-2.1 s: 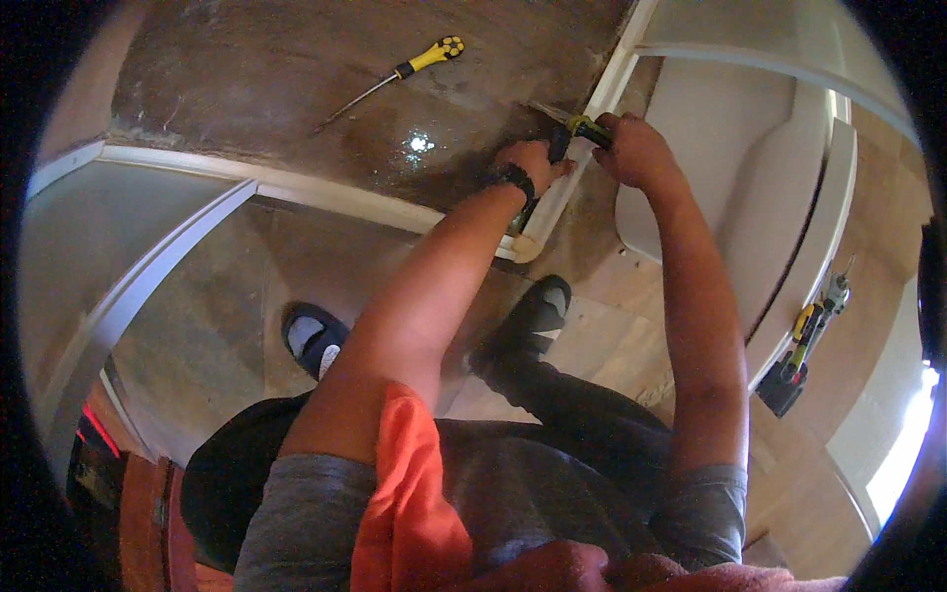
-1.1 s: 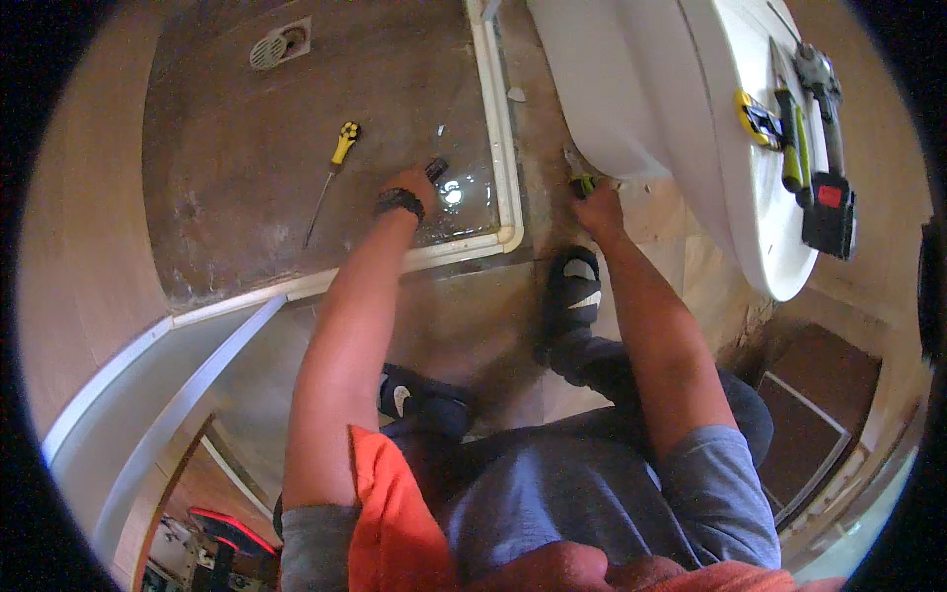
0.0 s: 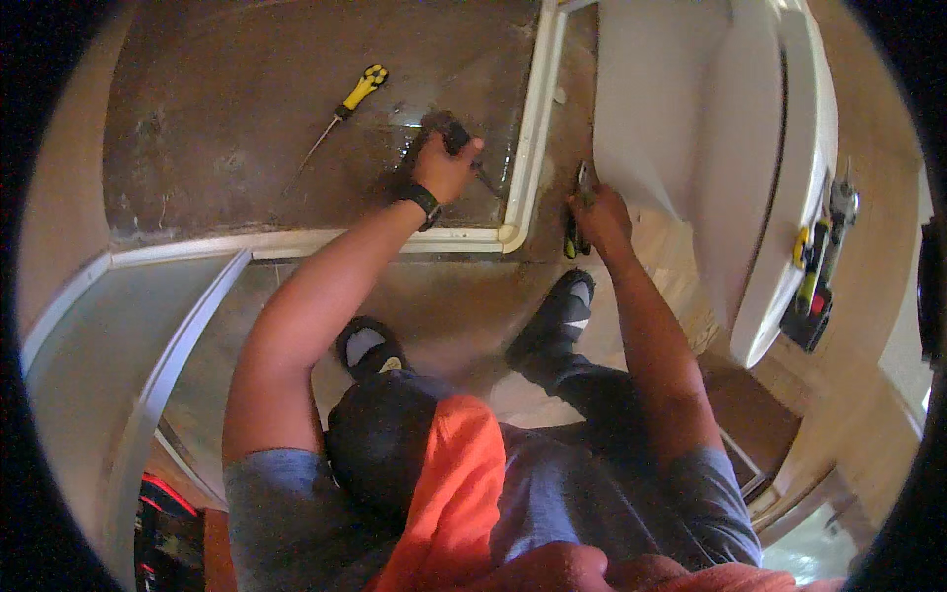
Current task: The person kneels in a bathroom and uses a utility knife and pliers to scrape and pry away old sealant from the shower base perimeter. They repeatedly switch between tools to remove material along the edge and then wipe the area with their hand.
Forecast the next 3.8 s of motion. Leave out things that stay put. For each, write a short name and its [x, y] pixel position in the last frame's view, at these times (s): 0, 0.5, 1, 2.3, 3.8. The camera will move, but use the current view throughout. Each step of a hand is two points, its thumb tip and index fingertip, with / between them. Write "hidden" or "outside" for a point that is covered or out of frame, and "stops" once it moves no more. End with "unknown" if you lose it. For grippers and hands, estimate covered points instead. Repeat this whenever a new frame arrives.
yellow-handled screwdriver: [342, 112] [342, 112] [342, 112] [342, 112] [372, 91]
black-handled screwdriver: [465, 152] [486, 157] [553, 132] [569, 207] [551, 203]
left hand: [480, 142]/[460, 135] [513, 166]/[486, 152] [505, 221]/[504, 216] [511, 236]/[503, 237] [499, 264]/[494, 227]
right hand: [573, 199]/[596, 188] [490, 133]/[504, 113] [573, 91]/[576, 78] [572, 182]/[584, 169] [369, 82]/[408, 57]

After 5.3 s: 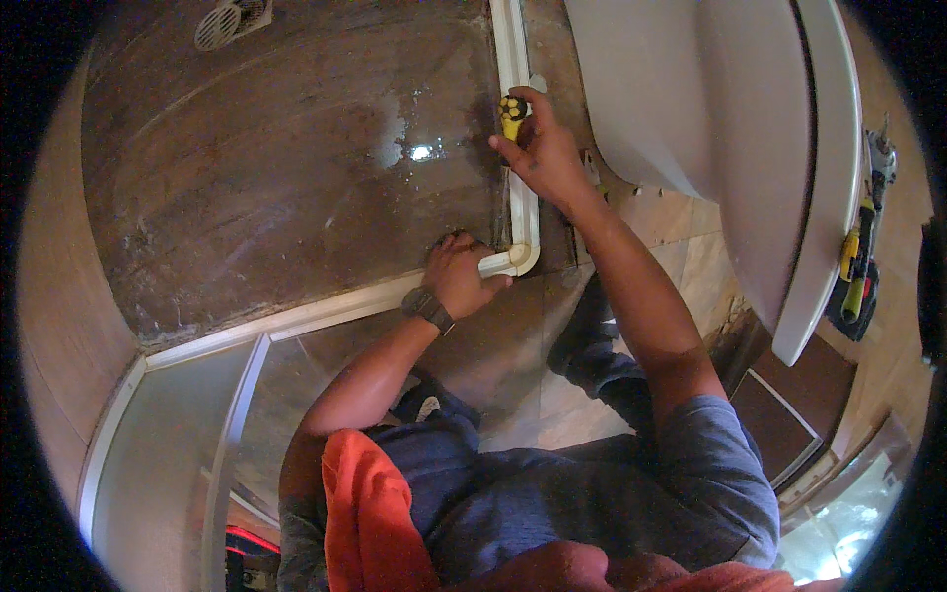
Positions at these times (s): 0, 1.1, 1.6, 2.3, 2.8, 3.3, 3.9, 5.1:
yellow-handled screwdriver: [509, 148] [501, 146] [492, 146] [489, 146] [489, 164] [483, 147] [484, 145] [493, 157]
left hand: [504, 282]/[490, 260] [506, 282]/[492, 255] [505, 281]/[492, 258] [499, 243]/[482, 250] [493, 251]/[482, 251] [490, 254]/[480, 254] [505, 255]/[482, 254] [481, 281]/[483, 255]
right hand: [496, 142]/[515, 95] [485, 138]/[503, 92] [479, 143]/[496, 92] [475, 141]/[491, 92] [472, 136]/[488, 103] [468, 134]/[486, 102] [472, 130]/[482, 94] [472, 103]/[485, 99]

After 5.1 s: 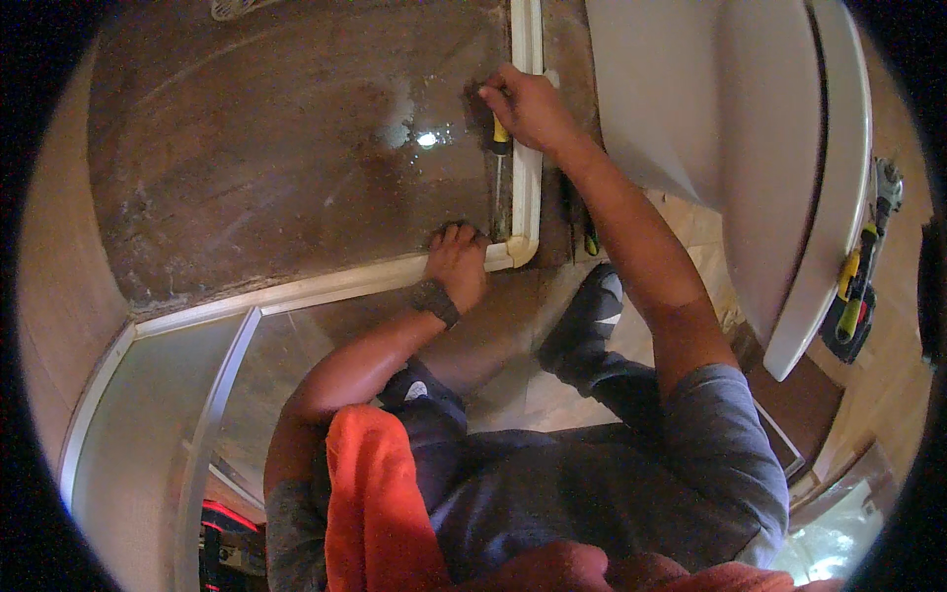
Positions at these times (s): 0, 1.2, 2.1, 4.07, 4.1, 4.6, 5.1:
yellow-handled screwdriver: [500, 148] [490, 158] [486, 146] [631, 218] stops
black-handled screwdriver: [568, 207] [568, 207] [568, 207] [467, 173] [467, 173] [463, 165] [437, 180]
right hand: [483, 91]/[497, 88] [475, 77]/[479, 92] [485, 75]/[466, 100] [457, 178]/[453, 130] [457, 178]/[454, 130] [458, 178]/[455, 125] [427, 193]/[413, 158]

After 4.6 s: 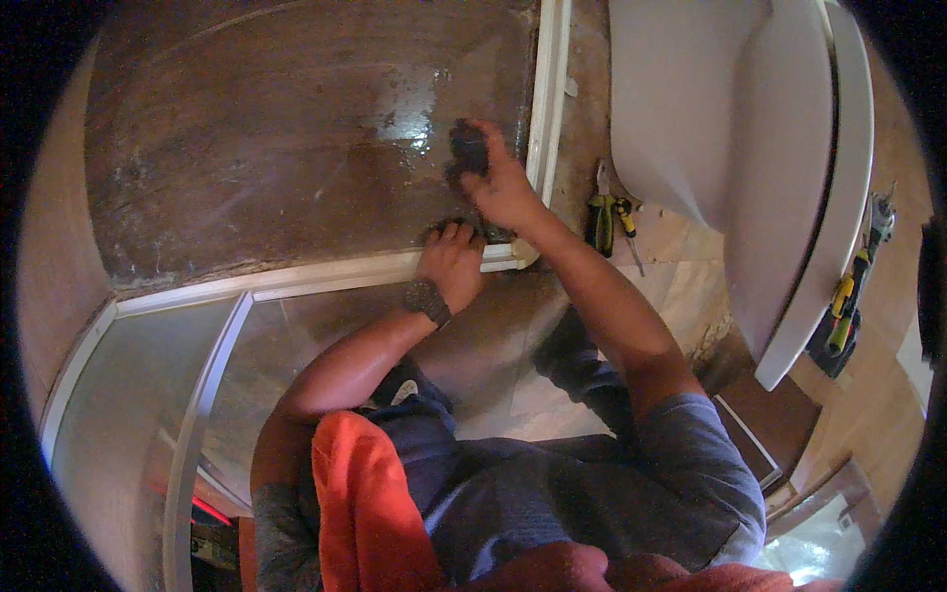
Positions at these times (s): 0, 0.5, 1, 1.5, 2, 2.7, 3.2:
black-handled screwdriver: [475, 163] [448, 176] [424, 174] [422, 172] [422, 175] [407, 213] [438, 182]
left hand: [478, 267]/[478, 244] [475, 260]/[477, 244] [391, 176]/[380, 156] [412, 179]/[400, 167] [415, 170]/[406, 154] [404, 210]/[393, 191] [419, 210]/[397, 192]
right hand: [469, 176]/[472, 122] [438, 188]/[428, 150] [413, 184]/[413, 167] [405, 184]/[407, 170] [414, 178]/[419, 160] [394, 229]/[387, 214] [418, 190]/[416, 180]

